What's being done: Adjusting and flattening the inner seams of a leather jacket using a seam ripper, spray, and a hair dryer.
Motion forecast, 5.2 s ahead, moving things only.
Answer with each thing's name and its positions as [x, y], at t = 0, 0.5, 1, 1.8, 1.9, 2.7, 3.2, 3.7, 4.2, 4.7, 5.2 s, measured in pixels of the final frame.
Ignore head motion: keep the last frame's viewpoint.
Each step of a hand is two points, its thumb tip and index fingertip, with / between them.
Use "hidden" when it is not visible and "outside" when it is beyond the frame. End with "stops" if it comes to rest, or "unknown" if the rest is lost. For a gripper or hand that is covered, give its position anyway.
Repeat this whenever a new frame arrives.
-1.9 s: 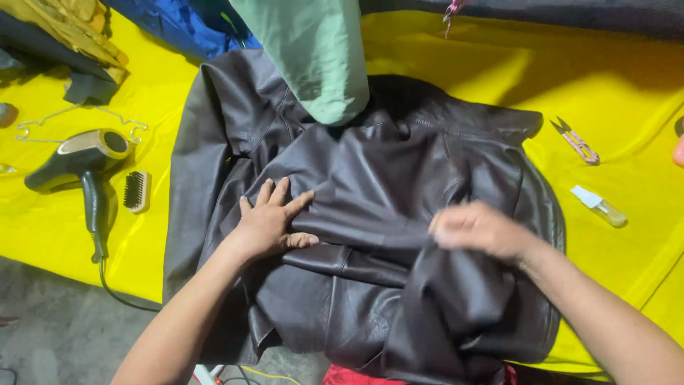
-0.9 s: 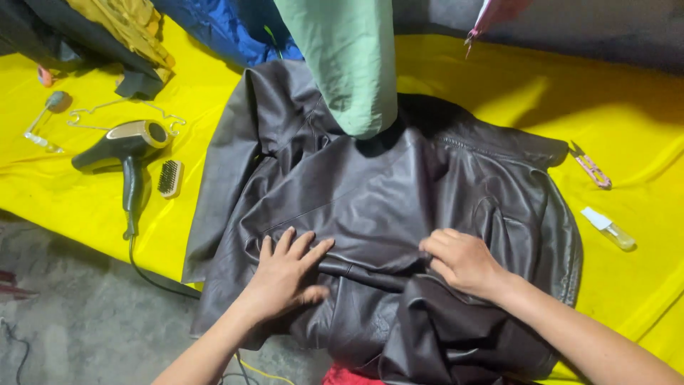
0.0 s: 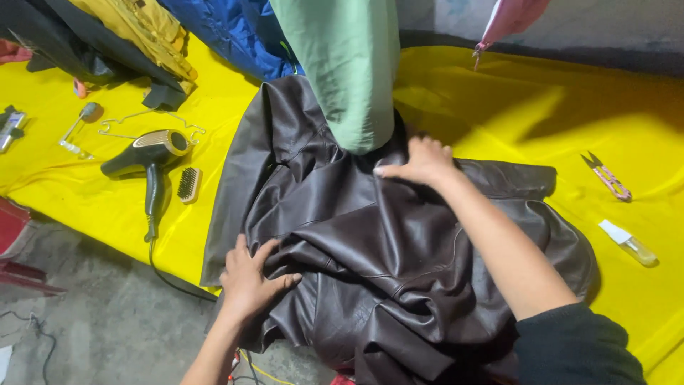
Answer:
dark brown leather jacket: [379, 235] [346, 226] [433, 136] [385, 190] [384, 191] [375, 197] [374, 195] [376, 196] stops
left hand: [295, 277]/[276, 240] [188, 219]/[195, 203] unknown
right hand: [379, 172]/[416, 146] [440, 125]/[438, 98] [596, 154]/outside [485, 185]/[508, 158] [471, 189]/[496, 161] [530, 188]/[535, 178] [460, 192]/[483, 157] [406, 243]/[424, 195] [452, 229]/[464, 195] [405, 286]/[405, 238] [376, 293]/[385, 270]

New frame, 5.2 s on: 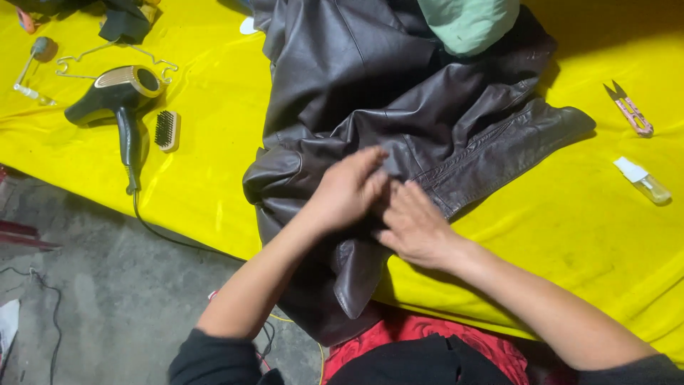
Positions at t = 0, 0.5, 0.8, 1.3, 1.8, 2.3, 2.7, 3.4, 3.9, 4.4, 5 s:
left hand: [386, 178]/[389, 152] [379, 269]/[380, 187] [386, 257]/[390, 197] [339, 303]/[356, 264] [356, 294]/[361, 266] [343, 285]/[350, 270] [344, 282]/[349, 271] [331, 287]/[347, 272] [330, 290]/[354, 272] [327, 290]/[348, 277] [429, 301]/[452, 270]
right hand: [374, 237]/[383, 214] [402, 240]/[407, 187] [463, 157]/[496, 125] [456, 157]/[494, 128] [426, 217]/[438, 178] [489, 167]/[511, 140] [489, 131]/[517, 110] [442, 229]/[432, 196] [401, 266]/[382, 228] [475, 158]/[497, 128] [430, 214]/[434, 162]

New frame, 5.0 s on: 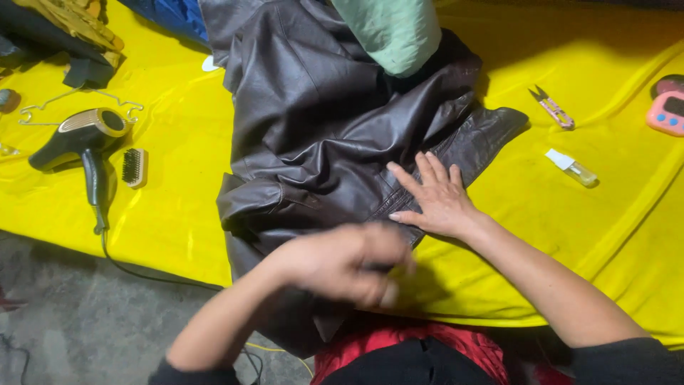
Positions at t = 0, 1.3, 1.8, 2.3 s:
pink thread snips: [552, 108] [552, 108] [542, 102] [548, 95]
left hand: [386, 292]/[406, 261] [415, 144]/[406, 113] [417, 165]/[401, 111] [420, 161]/[406, 111]
right hand: [393, 217]/[391, 168] [433, 153]/[449, 117] [517, 103]/[536, 89] [541, 96]/[540, 96]

